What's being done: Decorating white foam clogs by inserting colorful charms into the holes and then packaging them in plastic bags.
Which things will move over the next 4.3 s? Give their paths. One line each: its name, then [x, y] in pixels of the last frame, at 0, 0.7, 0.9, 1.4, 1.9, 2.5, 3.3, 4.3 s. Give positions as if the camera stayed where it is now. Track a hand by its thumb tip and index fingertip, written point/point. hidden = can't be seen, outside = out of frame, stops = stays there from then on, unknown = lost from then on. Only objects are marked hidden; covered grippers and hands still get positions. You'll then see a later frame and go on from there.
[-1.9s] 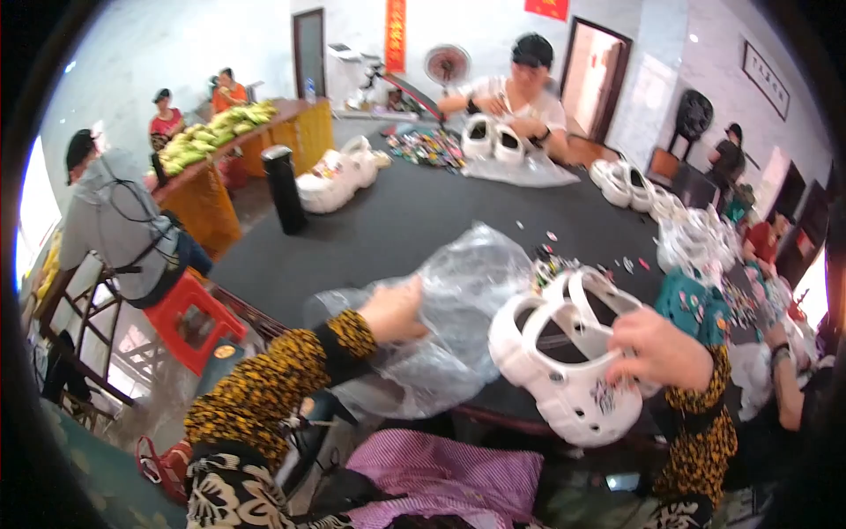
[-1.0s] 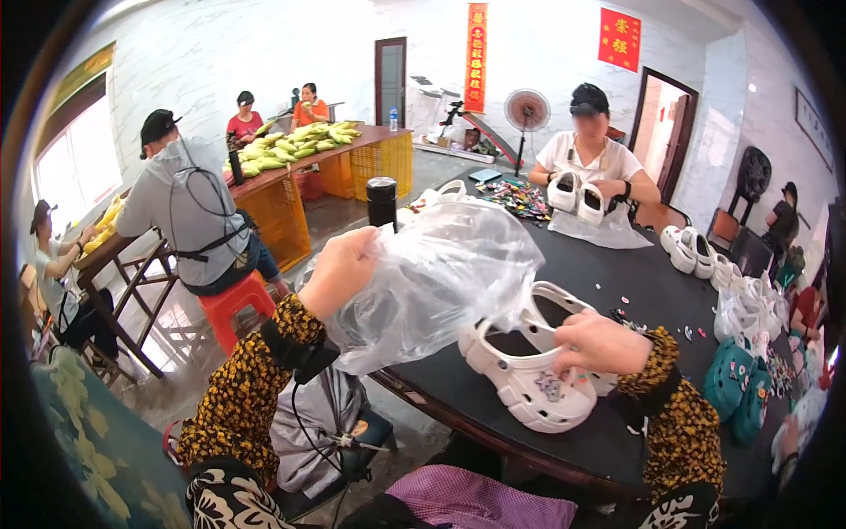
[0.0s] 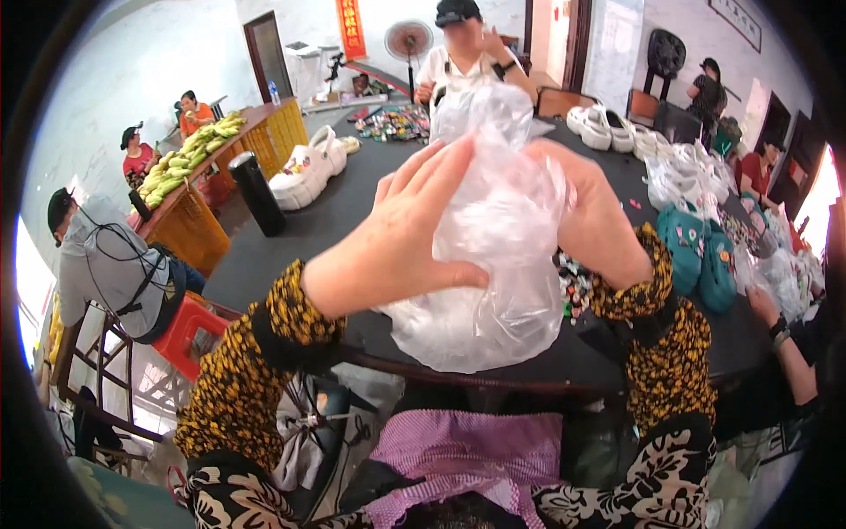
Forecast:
clear plastic bag: [486, 251] [415, 249] [417, 252] [423, 220] [373, 236] [403, 237] [407, 224] [391, 226]
left hand: [459, 273]/[468, 142] [415, 217]/[435, 184] [426, 227]/[431, 158] [429, 256]/[408, 182] [349, 234]/[357, 213] [392, 264]/[401, 238] [373, 263]/[377, 234] [417, 255]/[415, 234]
right hand: [513, 196]/[497, 164] [439, 243]/[433, 144] [428, 230]/[422, 188] [427, 214]/[420, 177] [483, 237]/[473, 211] [489, 245]/[487, 234] [491, 259]/[486, 244] [491, 259]/[489, 242]

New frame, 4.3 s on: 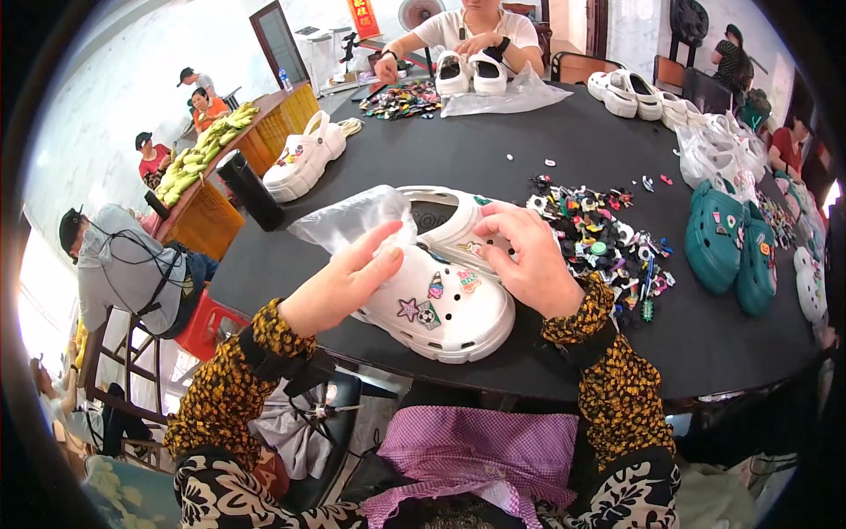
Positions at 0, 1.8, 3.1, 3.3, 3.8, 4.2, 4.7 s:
clear plastic bag: [360, 222] [384, 246] [368, 260] stops
left hand: [395, 252]/[399, 225] [374, 280]/[374, 289] [335, 294]/[332, 275] [327, 298]/[327, 284] stops
right hand: [488, 250]/[484, 231] [479, 251]/[472, 235] [423, 308]/[416, 276] [408, 315]/[415, 290] [452, 243]/[438, 239] [436, 251]/[420, 254] [437, 298]/[422, 271]

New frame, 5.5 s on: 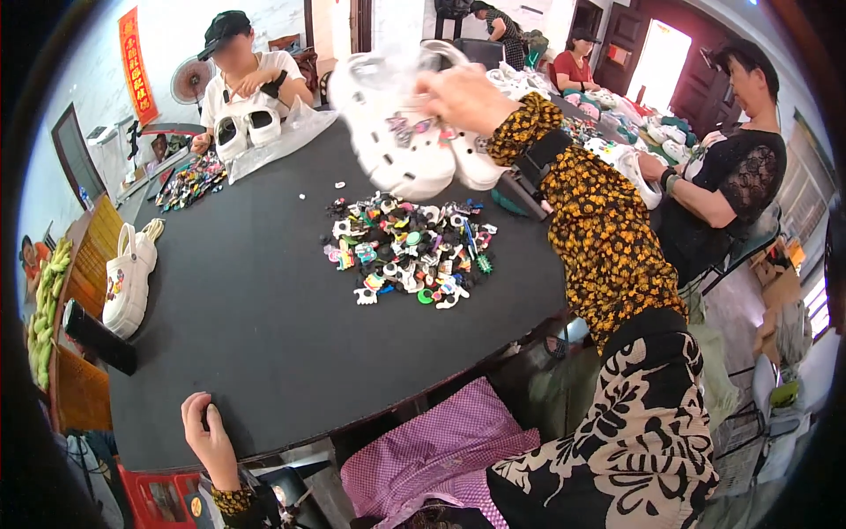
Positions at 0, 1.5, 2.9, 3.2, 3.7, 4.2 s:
clear plastic bag: [377, 82] [400, 102] stops
white clog with rainbow and panda charms: hidden hidden hidden [690, 379] [699, 282] [490, 150]
white clog with pink and blue cartoon charms: hidden hidden hidden [675, 409] [675, 329] [508, 324]
clear plastic bag with barcode label: hidden hidden [696, 396] [697, 388] [699, 302] [563, 195]
left hand: [208, 409]/[206, 401] [204, 395]/[201, 389] [210, 393]/[206, 387] [214, 389]/[209, 384] [200, 387]/[197, 381] [215, 402]/[214, 399]
right hand: [426, 111]/[425, 94] [669, 276]/[669, 269] [713, 378]/[713, 382] [739, 355]/[737, 358] [770, 257]/[767, 247] outside

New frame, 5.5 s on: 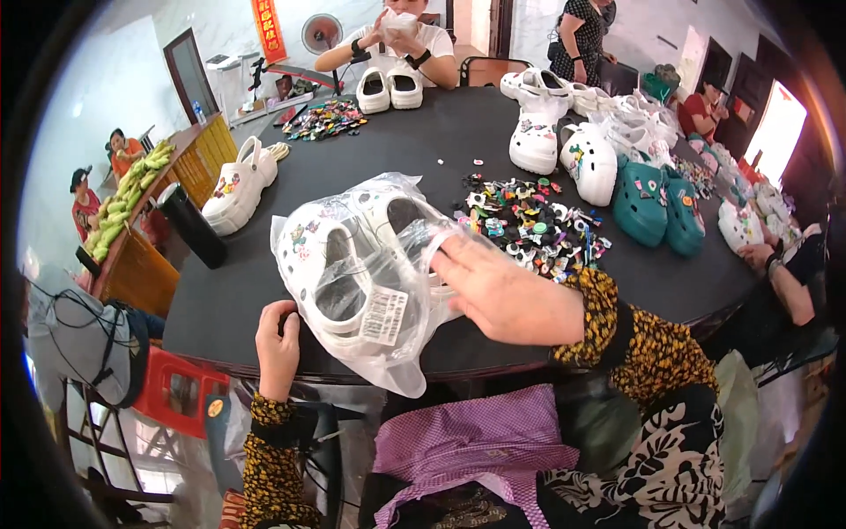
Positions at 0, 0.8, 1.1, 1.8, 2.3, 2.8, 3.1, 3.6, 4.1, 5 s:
white clog with rainbow and panda charms: [403, 225] [393, 212] [393, 212] [393, 211] [424, 215] [470, 210] [502, 202] [531, 195] [541, 212] [578, 208]
white clog with pink and blue cartoon charms: [324, 271] [347, 268] [347, 268] [353, 269] [431, 323] [475, 324] [499, 287] [517, 274] [521, 286] [567, 283]
clear plastic bag with barcode label: [370, 278] [390, 268] [391, 262] [389, 257] [445, 263] [462, 266] [410, 265] [418, 274] [407, 269] [455, 238]
left hand: [293, 315]/[291, 303] [375, 337]/[365, 299] [407, 352]/[383, 312] [282, 299]/[288, 283] [293, 246]/[300, 243] [304, 215]/[302, 223] [247, 205]/[249, 209] [279, 230]/[271, 222] [412, 310]/[400, 292] [409, 262]/[428, 213]
right hand: [453, 299]/[430, 254] [449, 262]/[437, 248] [447, 250]/[442, 230] [449, 239]/[453, 235] [520, 241]/[500, 218] [564, 237]/[547, 213] [577, 227]/[573, 214] [593, 222]/[595, 211] [581, 236]/[583, 227] [620, 234]/[623, 219]

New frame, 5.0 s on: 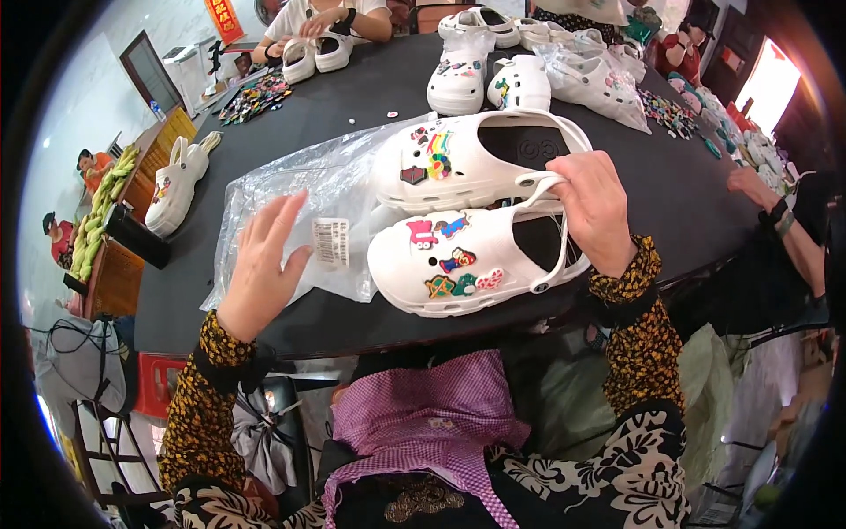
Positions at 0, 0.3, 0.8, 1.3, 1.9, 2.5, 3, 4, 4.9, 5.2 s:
white clog with rainbow and panda charms: [469, 159] [470, 145] [424, 90] [382, 205] [385, 196] [322, 264] [330, 274] [318, 272] stops
white clog with pink and blue cartoon charms: [469, 258] [466, 253] [394, 219] [287, 240] [296, 210] [316, 177] [309, 193] stops
clear plastic bag with barcode label: [307, 222] [296, 220] [391, 181] stops
left hand: [298, 245]/[302, 192] [289, 247]/[311, 217] [293, 320]/[285, 265] [245, 270]/[253, 241] [342, 243]/[300, 254] [269, 221]/[271, 222] [261, 266]/[261, 237] [310, 270]/[319, 253] [301, 267]/[319, 260] [302, 272]/[320, 268]
right hand: [556, 186]/[556, 166] [568, 177]/[566, 159] [527, 145]/[532, 125] [323, 309]/[322, 285] [335, 335]/[316, 299] [463, 185]/[461, 138] [427, 132]/[418, 108] [351, 205]/[333, 198] [352, 204]/[338, 195] [364, 183]/[353, 174]

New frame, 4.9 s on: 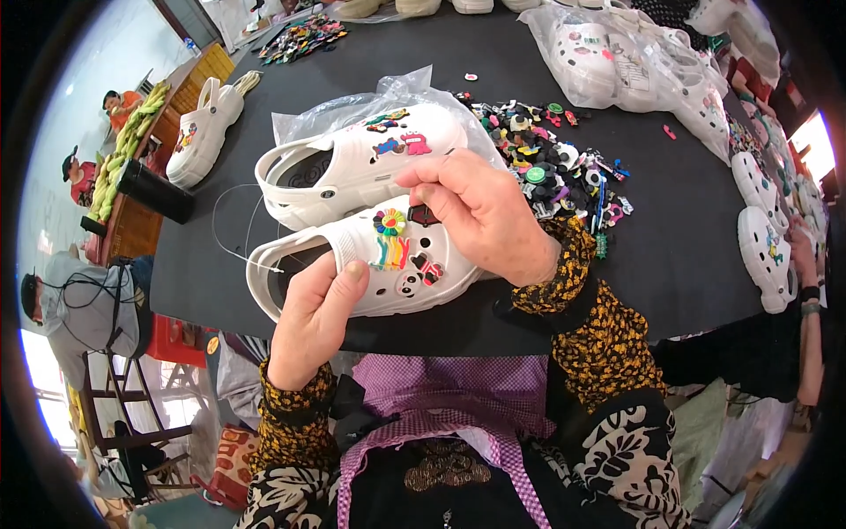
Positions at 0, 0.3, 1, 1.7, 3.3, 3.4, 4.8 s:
white clog with rainbow and panda charms: [374, 262] [377, 258] [385, 241] [384, 241] [385, 243] [385, 243] [371, 248]
small yellow charm: hidden hidden hidden hidden [511, 129] [509, 131] [414, 219]
left hand: [359, 261]/[376, 247] [358, 263]/[375, 254] [339, 224]/[352, 220] [346, 235]/[358, 228] [353, 240]/[366, 233] [352, 240]/[365, 233] [358, 229]/[376, 221]
right hand: [425, 193]/[410, 181] [443, 172]/[431, 160] [552, 128]/[547, 127] [548, 135]/[543, 131] [523, 136]/[517, 124] [522, 139]/[516, 126] [439, 224]/[429, 208]

